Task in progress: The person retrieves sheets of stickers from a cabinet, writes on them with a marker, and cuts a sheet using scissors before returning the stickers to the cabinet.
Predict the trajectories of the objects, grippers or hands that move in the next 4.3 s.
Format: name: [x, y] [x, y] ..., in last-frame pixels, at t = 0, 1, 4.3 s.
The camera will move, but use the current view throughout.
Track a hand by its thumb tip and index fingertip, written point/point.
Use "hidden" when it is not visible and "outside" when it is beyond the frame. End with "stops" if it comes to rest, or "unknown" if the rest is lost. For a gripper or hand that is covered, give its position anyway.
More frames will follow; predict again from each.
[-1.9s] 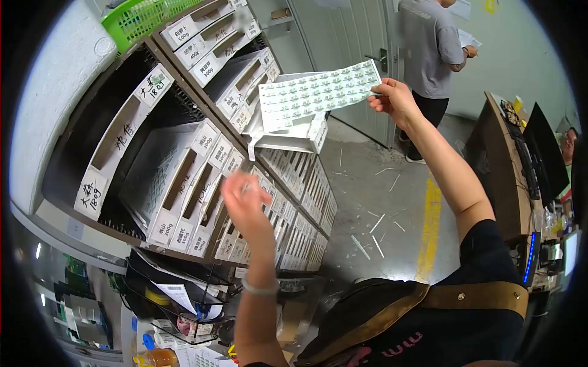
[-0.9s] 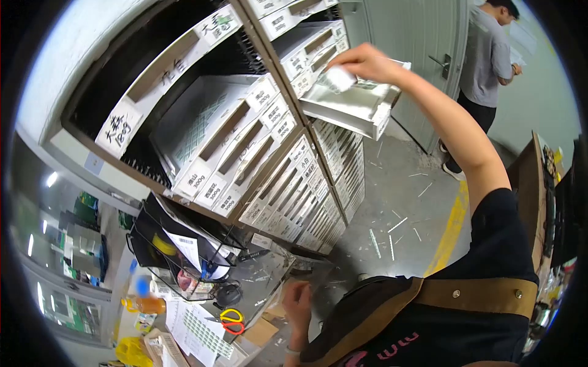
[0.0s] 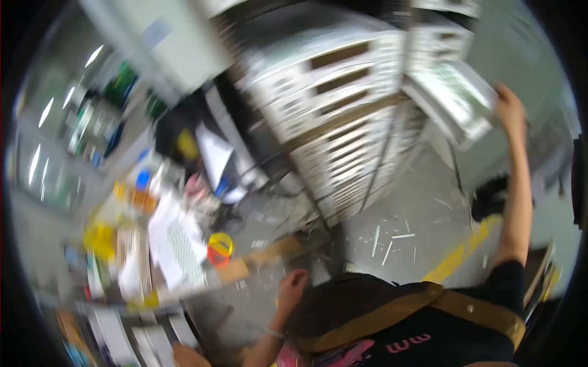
left hand: [304, 278]/[305, 273] [224, 295]/[210, 284] [168, 272]/[163, 267]
right hand: [497, 98]/[495, 90] [293, 210]/[289, 203] [218, 323]/[212, 315]

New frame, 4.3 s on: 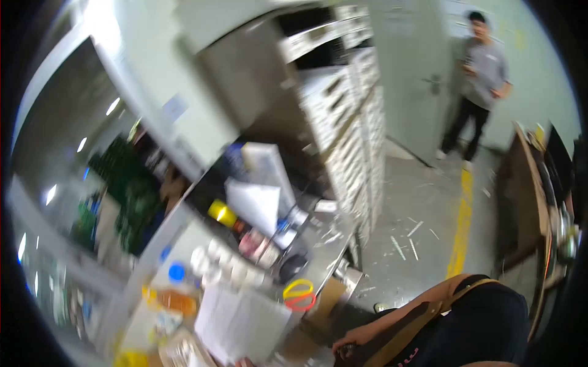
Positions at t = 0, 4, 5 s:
black marker: hidden [298, 356] [278, 337]
left hand: [247, 360]/[239, 359] [255, 346]/[253, 346] unknown
right hand: [347, 357]/[333, 355] outside/[292, 365] unknown

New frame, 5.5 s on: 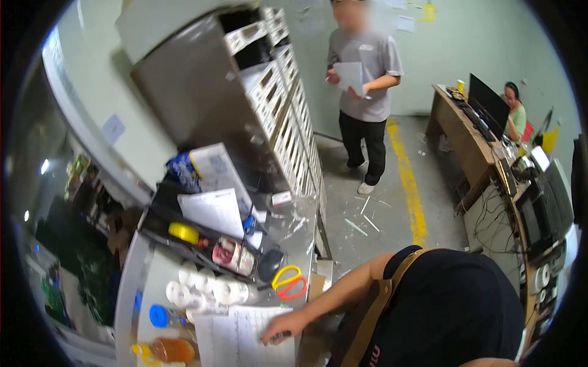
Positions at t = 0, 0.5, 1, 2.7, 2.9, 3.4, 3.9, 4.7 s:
black marker: [278, 337] [262, 339] [266, 337] hidden [344, 280] [508, 164] [416, 271] [466, 219]
right hand: [277, 344]/[267, 343] [263, 350]/[258, 348] [268, 347]/[265, 345] unknown

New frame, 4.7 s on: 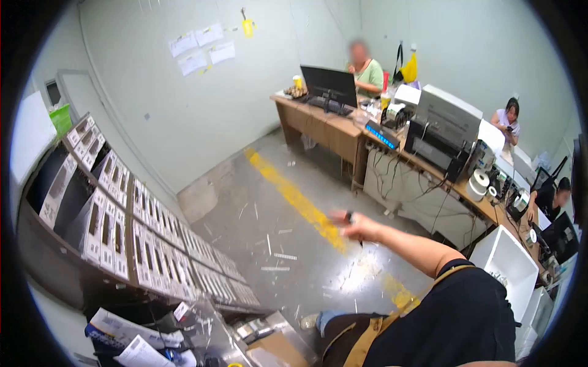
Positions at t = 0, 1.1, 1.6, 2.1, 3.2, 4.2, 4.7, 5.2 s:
black marker: [353, 227] [339, 216] [291, 213] [284, 328] outside outside outside outside
left hand: [280, 361]/[277, 360] outside outside outside outside unknown
right hand: [344, 238]/[333, 221] [326, 216]/[316, 206] [281, 225]/[274, 225] [287, 339]/[282, 339] outside outside outside outside

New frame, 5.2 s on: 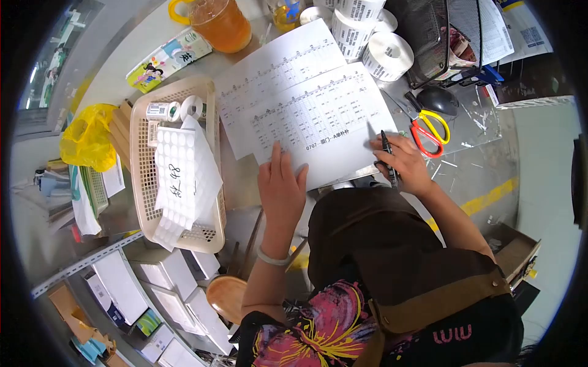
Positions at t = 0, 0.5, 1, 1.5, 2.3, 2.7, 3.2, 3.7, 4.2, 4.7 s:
black marker: [389, 158] [388, 160] [388, 162] [415, 181] [540, 173] [568, 141] hidden hidden hidden hidden
left hand: [302, 169]/[288, 153] [299, 169]/[289, 157] [298, 170]/[290, 162] [301, 170]/[294, 161] [490, 182]/[495, 174] [548, 168]/[551, 163] [569, 164]/[571, 159] unknown
right hand: [382, 164]/[377, 153] [382, 164]/[377, 152] [381, 163]/[377, 153] [399, 186]/[408, 166] [542, 162]/[541, 159] [571, 137]/[568, 122] unknown

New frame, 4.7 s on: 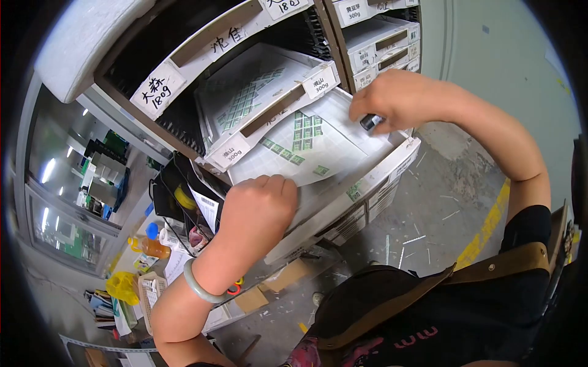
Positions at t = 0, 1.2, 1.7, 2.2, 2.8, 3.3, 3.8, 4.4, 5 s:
black marker: [370, 122] [383, 154] [365, 147] [341, 137] [344, 152] [418, 106] [427, 64] [451, 95] [553, 155]
mostly used sheet with a few green stickers: [301, 145] [312, 141] [314, 134] [306, 141] [301, 134] [312, 131] [310, 140] [308, 151] [308, 151]
full sheet of green square stickers: hidden hidden hidden hidden hidden [349, 150] [295, 109] [318, 178] [270, 66]
left hand: [282, 200]/[281, 200] [281, 183]/[281, 177] [275, 170]/[267, 167] [283, 187]/[273, 181] [285, 195]/[285, 182] [281, 193]/[266, 193] [200, 151]/[184, 144] [221, 254]/[211, 249] [153, 263]/[130, 231]
right hand: [382, 136]/[362, 115] [380, 165]/[369, 147] [372, 164]/[357, 141] [355, 170]/[341, 150] [349, 150]/[343, 138] [410, 152]/[381, 107] [396, 96]/[390, 66] [418, 106]/[419, 98] [516, 120]/[521, 119]

